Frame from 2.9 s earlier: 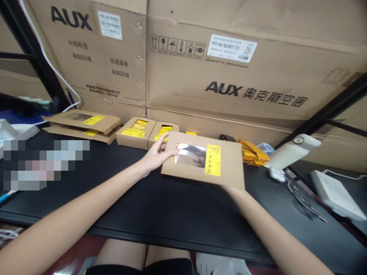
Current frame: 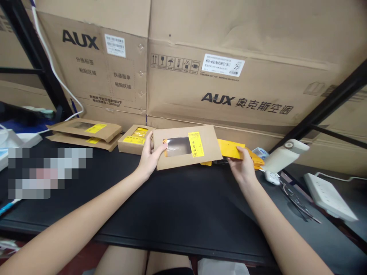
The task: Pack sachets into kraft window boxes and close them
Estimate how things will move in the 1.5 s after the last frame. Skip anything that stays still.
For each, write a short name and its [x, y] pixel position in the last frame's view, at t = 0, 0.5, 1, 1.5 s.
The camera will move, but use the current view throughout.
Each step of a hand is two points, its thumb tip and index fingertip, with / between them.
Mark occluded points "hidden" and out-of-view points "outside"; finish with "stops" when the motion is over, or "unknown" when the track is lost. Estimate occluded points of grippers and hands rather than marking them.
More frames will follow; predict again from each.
kraft window box with yellow label: [187, 147] [192, 153] [197, 161] [202, 171]
left hand: [167, 143]/[159, 131] [170, 146]/[166, 136] [175, 151]/[171, 142] [179, 157]/[176, 147]
right hand: [237, 147]/[239, 146] [227, 150]/[221, 148] unknown

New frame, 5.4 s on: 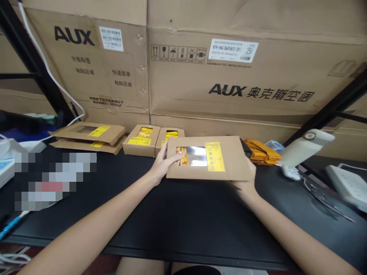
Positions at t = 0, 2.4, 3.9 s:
kraft window box with yellow label: [206, 158] [213, 177] [200, 162]
bunch of yellow sachets: hidden [215, 144] [237, 151]
left hand: [184, 153]/[177, 139] [193, 165]/[186, 142] [184, 157]/[178, 146]
right hand: [228, 161]/[228, 160] [229, 150]/[230, 147] [238, 148]/[236, 148]

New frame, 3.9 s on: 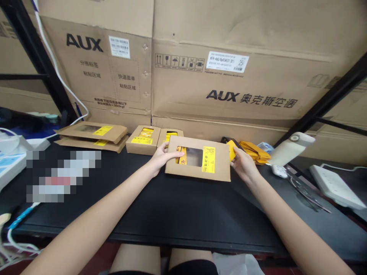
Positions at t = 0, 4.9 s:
kraft window box with yellow label: [199, 159] [205, 171]
left hand: [184, 154]/[178, 145] [191, 161]/[184, 149]

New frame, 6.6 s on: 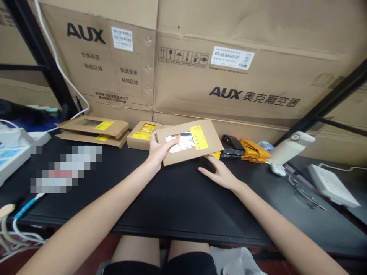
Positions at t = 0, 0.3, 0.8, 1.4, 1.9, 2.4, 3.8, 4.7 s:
kraft window box with yellow label: [189, 142] [190, 144] [188, 142] [187, 143] [180, 132] [193, 141] [197, 148] [200, 151]
bunch of yellow sachets: [215, 155] [215, 155] [202, 162] [206, 161] [217, 147] [240, 145] hidden hidden
left hand: [179, 139]/[165, 131] [182, 141]/[167, 132] [180, 140]/[164, 130] [180, 140]/[164, 131] [172, 132]/[156, 128] [180, 140]/[167, 132] [184, 144]/[171, 136] [187, 148]/[173, 137]
right hand: [201, 169]/[198, 155] [201, 169]/[198, 161] [205, 163]/[206, 162] [201, 170]/[198, 162] [231, 147]/[226, 147] [253, 148]/[243, 146] [223, 149]/[219, 146] [213, 167]/[213, 152]

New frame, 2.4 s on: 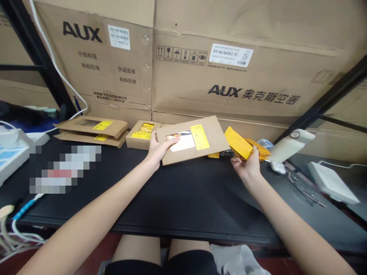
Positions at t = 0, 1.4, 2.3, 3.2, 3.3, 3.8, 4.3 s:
kraft window box with yellow label: [192, 140] [196, 147] [199, 150] [200, 155] stops
left hand: [179, 139]/[166, 131] [183, 143]/[170, 135] [186, 147]/[172, 136] [187, 149]/[174, 138] stops
right hand: [252, 146]/[242, 144] [222, 147]/[218, 144] [212, 166]/[213, 151] [213, 168]/[209, 149] [214, 166]/[208, 150] [216, 166]/[210, 156] [216, 167]/[209, 154]

